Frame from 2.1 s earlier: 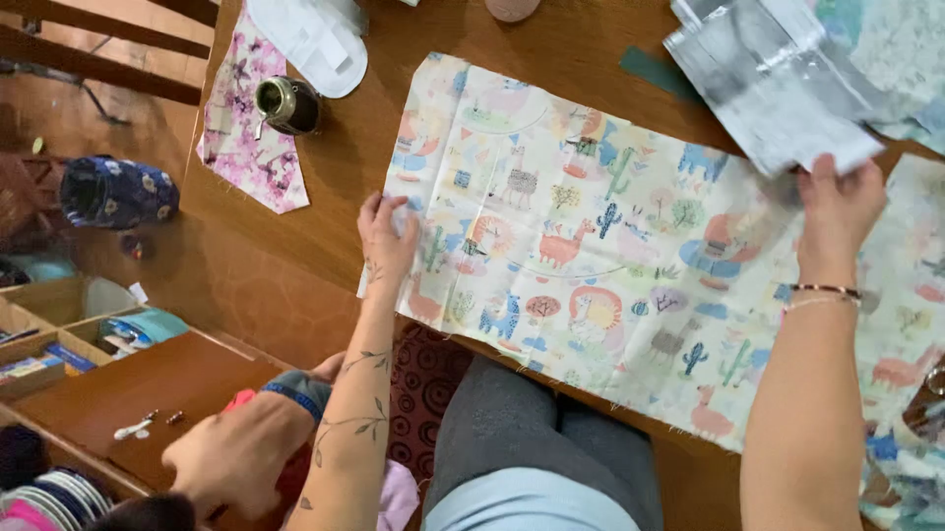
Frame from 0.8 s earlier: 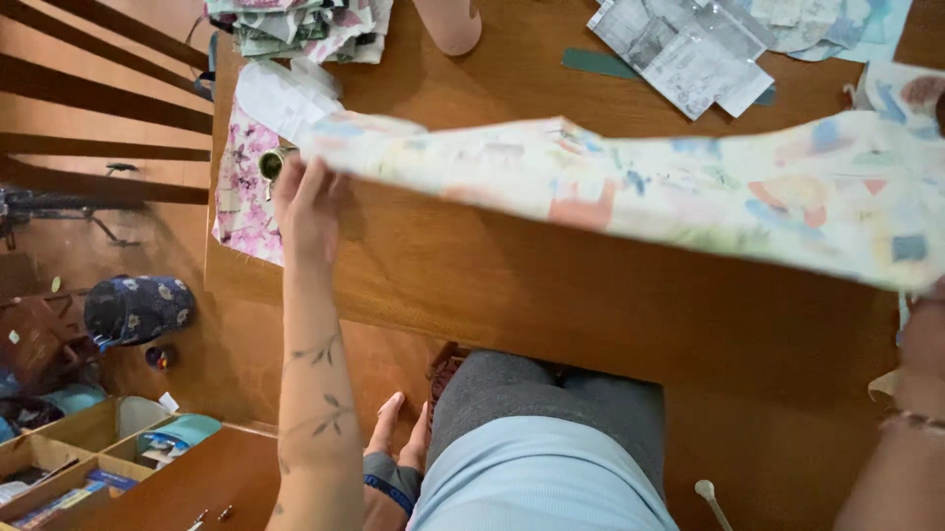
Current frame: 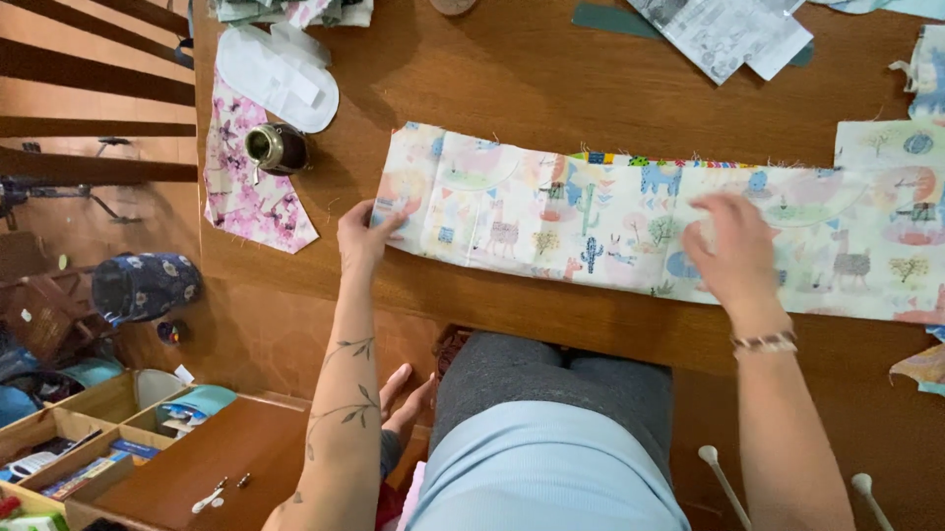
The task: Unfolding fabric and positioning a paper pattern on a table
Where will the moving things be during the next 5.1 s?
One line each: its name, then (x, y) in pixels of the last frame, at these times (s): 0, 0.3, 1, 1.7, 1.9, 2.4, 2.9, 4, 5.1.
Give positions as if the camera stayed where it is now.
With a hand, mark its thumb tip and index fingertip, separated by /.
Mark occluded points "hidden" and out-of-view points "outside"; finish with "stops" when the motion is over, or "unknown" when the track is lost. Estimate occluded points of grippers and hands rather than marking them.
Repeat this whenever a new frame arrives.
llama-print fabric: (664, 229) (645, 223) (666, 215) (666, 215) (666, 215) (666, 215) (666, 215) (666, 215) (687, 241)
wooden chair draped with pink towel: (419, 479) (419, 479) outside outside outside (485, 519) (432, 446) (439, 468) (439, 468)
left hand: (404, 214)/(394, 208) (384, 230)/(371, 216) (504, 480)/(483, 485) outside outside outside (415, 457)/(409, 444) (590, 218)/(605, 144) (478, 308)/(509, 301)
right hand: (685, 232)/(690, 207) (631, 216)/(640, 169) (670, 313)/(664, 306) (685, 318)/(688, 311) (690, 321)/(691, 310) (696, 319)/(696, 307) (696, 312)/(697, 304) (838, 255)/(853, 243) (853, 263)/(852, 262)

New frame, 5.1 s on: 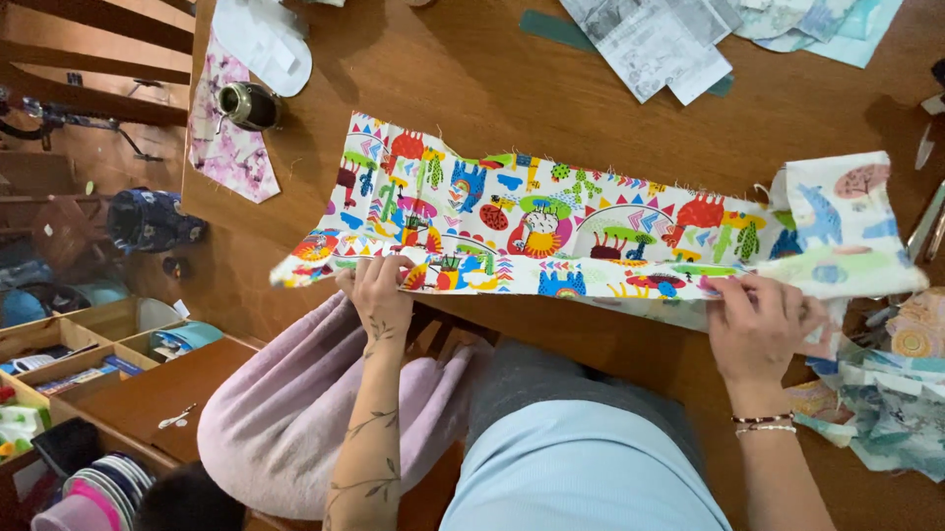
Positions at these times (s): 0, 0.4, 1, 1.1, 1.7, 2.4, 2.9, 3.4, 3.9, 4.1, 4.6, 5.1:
llama-print fabric: (591, 243) (592, 250) (600, 237) (600, 235) (613, 274) (579, 211) (560, 253) (570, 268) (571, 223) stops
left hand: (382, 270)/(409, 268) (412, 235)/(413, 229) (524, 191)/(517, 183) (527, 187)/(520, 179) (572, 360)/(590, 295) (444, 258)/(580, 221) (571, 301)/(568, 252) (439, 194)/(426, 230) (479, 195)/(443, 149) (481, 231)/(441, 155) (476, 231)/(436, 157) (507, 238)/(470, 200)
right hand: (716, 282)/(714, 281) (753, 270)/(767, 267) (732, 229)/(744, 223) (737, 232)/(748, 225) (722, 266)/(717, 267) (588, 356)/(708, 302) (769, 229)/(772, 214) (794, 218)/(810, 238) (715, 231)/(755, 203) (671, 281)/(727, 248) (693, 303)/(736, 265) (718, 306)/(763, 275)

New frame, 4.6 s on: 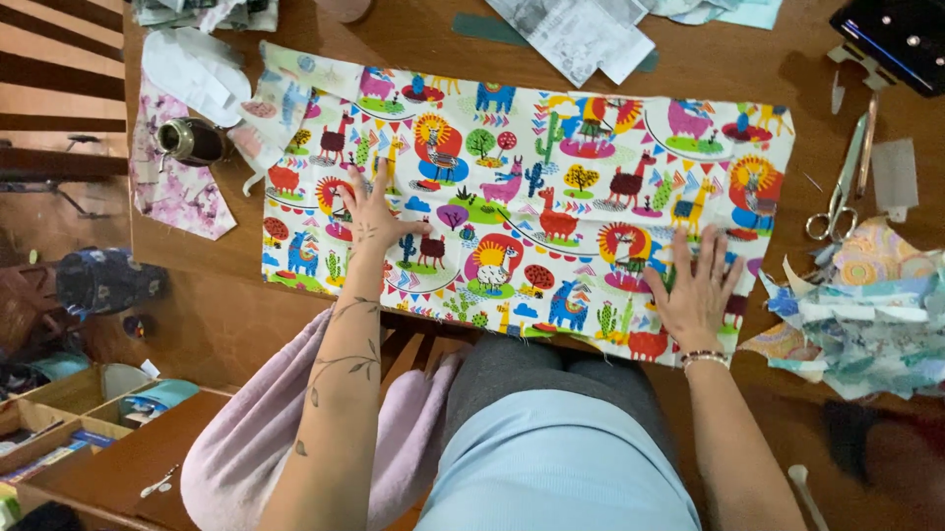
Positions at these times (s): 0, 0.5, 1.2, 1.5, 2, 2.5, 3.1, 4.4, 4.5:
gray printed paper pattern: (573, 30) (573, 30) (573, 30) (573, 30) outside outside (829, 129) (652, 259) (658, 275)
left hand: (431, 228)/(382, 161) (462, 230)/(421, 198) (425, 237)/(396, 210) (473, 241)/(437, 208) (544, 240)/(527, 199) (546, 234)/(533, 195) (546, 238)/(533, 197) (526, 240)/(526, 203) (517, 242)/(517, 210)
right hand: (645, 268)/(678, 226) (667, 267)/(705, 233) (680, 272)/(711, 237) (677, 231)/(695, 220) (598, 61)/(650, 34) (655, 28)/(666, 11) (851, 212)/(884, 211) (708, 269)/(719, 259) (704, 287)/(717, 276)

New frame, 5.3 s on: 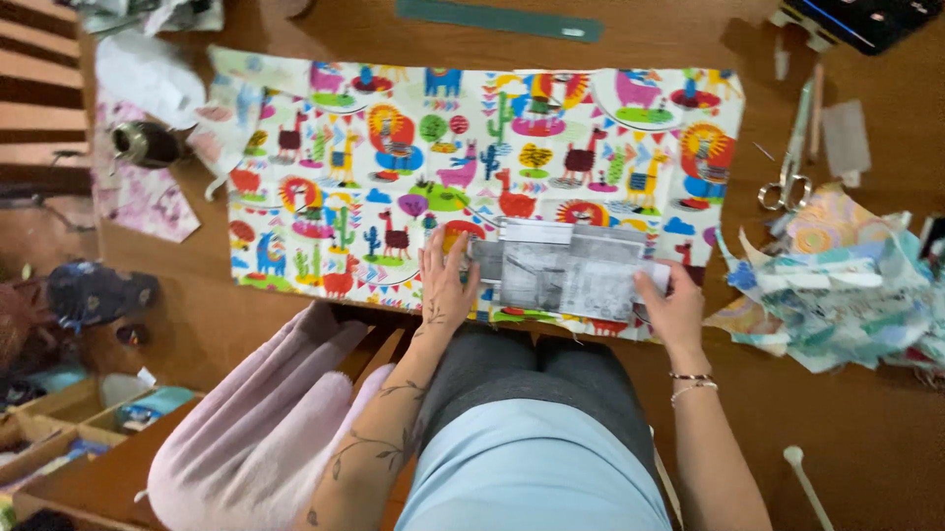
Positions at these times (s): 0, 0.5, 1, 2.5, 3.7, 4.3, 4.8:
gray printed paper pattern: (569, 273) (563, 268) (572, 224) (298, 241) (281, 256) (286, 258) (290, 291)
left hand: (476, 266)/(467, 233) (441, 260)/(400, 228) (444, 270)/(401, 236) (278, 298)/(279, 292) (314, 277)/(267, 266) (291, 281)/(263, 271) (284, 296)/(249, 286)
right hand: (634, 277)/(650, 263) (650, 261)/(658, 258) (658, 229)/(667, 228) (368, 246)/(374, 232) (347, 253)/(354, 240) (351, 254)/(359, 240) (351, 285)/(349, 289)

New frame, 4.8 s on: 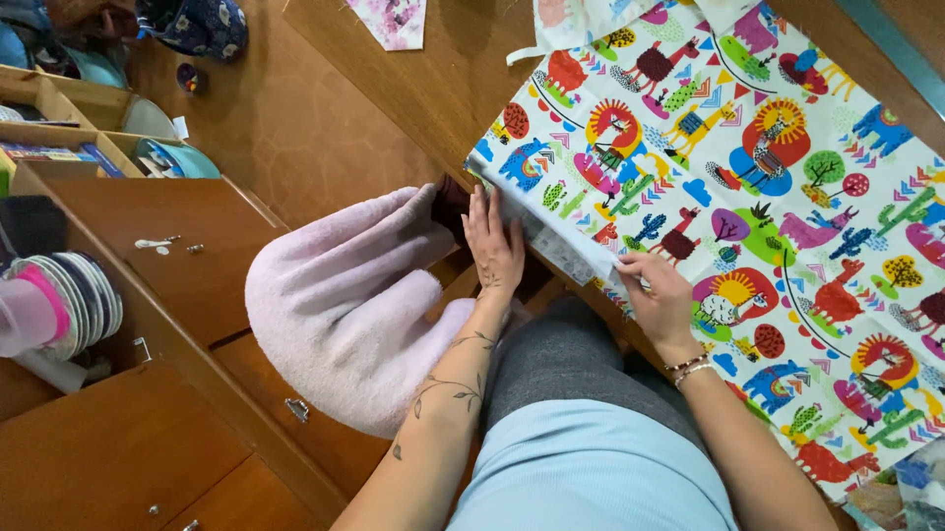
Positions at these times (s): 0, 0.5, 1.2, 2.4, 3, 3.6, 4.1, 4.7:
gray printed paper pattern: (554, 233) (581, 190) (532, 238) (596, 194) (571, 198) stops
left hand: (515, 219)/(494, 188) (543, 203)/(526, 173) (469, 206)/(463, 192) (492, 193)/(491, 186) (572, 226)/(532, 178) (590, 254)/(537, 176) stops
right hand: (619, 270)/(619, 274) (641, 239)/(655, 237) (615, 272)/(616, 281) (653, 237)/(668, 232) (627, 237)/(639, 231) (628, 234)/(643, 228) (629, 237)/(644, 231) (629, 237)/(649, 225)

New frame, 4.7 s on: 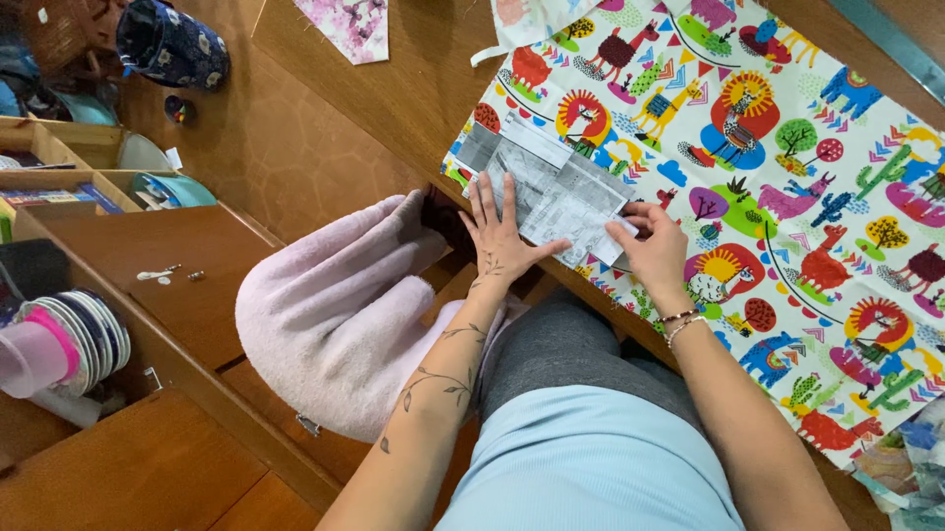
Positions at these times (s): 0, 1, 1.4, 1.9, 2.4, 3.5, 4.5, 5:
gray printed paper pattern: (546, 192) (638, 180) (648, 182) (629, 169) (584, 202) (603, 264) (601, 269) (612, 266)
left hand: (570, 248)/(509, 175) (602, 162)/(610, 165) (609, 153)/(624, 153) (620, 141)/(641, 137) (607, 160)/(619, 160) (599, 264)/(590, 273) (577, 261)/(567, 267) (595, 274)/(581, 280)
right hand: (607, 224)/(626, 211) (673, 221)/(703, 193) (677, 219)/(703, 213) (653, 235)/(664, 223) (620, 239)/(644, 169) (650, 335)/(656, 257) (673, 325)/(676, 284) (674, 329)/(680, 291)

